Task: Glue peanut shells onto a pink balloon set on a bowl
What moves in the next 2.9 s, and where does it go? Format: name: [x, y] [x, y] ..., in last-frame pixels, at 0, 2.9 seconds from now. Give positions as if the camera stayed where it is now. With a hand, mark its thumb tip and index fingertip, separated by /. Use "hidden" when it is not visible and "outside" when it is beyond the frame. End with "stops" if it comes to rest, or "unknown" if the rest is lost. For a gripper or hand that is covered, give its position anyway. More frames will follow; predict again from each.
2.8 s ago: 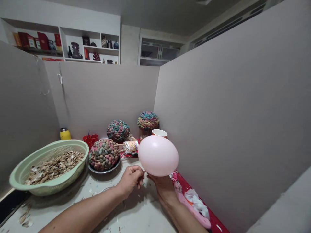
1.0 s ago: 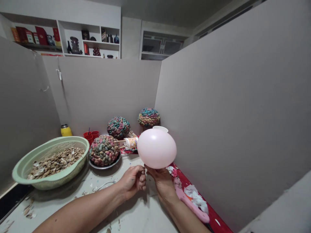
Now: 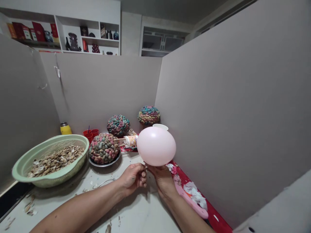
pink balloon: [156, 146] [76, 110]
left hand: [147, 168]/[142, 170] [75, 121]/[69, 110]

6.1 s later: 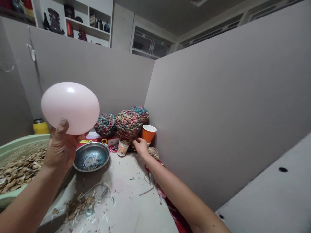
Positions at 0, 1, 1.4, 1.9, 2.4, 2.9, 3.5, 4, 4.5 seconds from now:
pink balloon: [70, 108] [77, 112] [98, 132] [116, 151] [108, 158] [104, 164] [106, 160] stops
metal bowl: [91, 157] [94, 160] [104, 172] [107, 179] stops
left hand: [69, 118]/[65, 104] [74, 123]/[71, 110] [97, 143]/[88, 129] [114, 171]/[98, 139] [105, 167]/[95, 144] [96, 171]/[89, 151] [88, 170]/[86, 149] [87, 164]/[87, 147] [88, 162]/[88, 147]
right hand: [132, 138]/[132, 140] [108, 169]/[104, 168] [122, 183]/[115, 178] [125, 157]/[128, 137] [112, 170]/[120, 143] [111, 175]/[118, 148] [118, 163]/[121, 148] [122, 155]/[123, 146] [158, 166]/[157, 169]

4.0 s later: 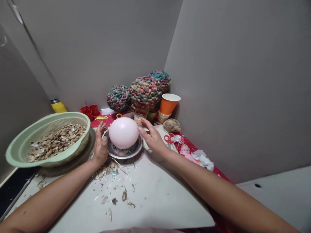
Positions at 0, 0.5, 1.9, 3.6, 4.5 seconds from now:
pink hot glue gun: [190, 156] [190, 156] [263, 140] [174, 143] [177, 136]
left hand: [105, 137]/[102, 122] [105, 135]/[103, 121] [110, 135]/[105, 122] [122, 135]/[126, 128] [110, 152]/[112, 158]
right hand: [139, 127]/[138, 118] [182, 136]/[179, 139] [237, 148]/[231, 131] [154, 148]/[157, 150] [159, 140]/[157, 147]

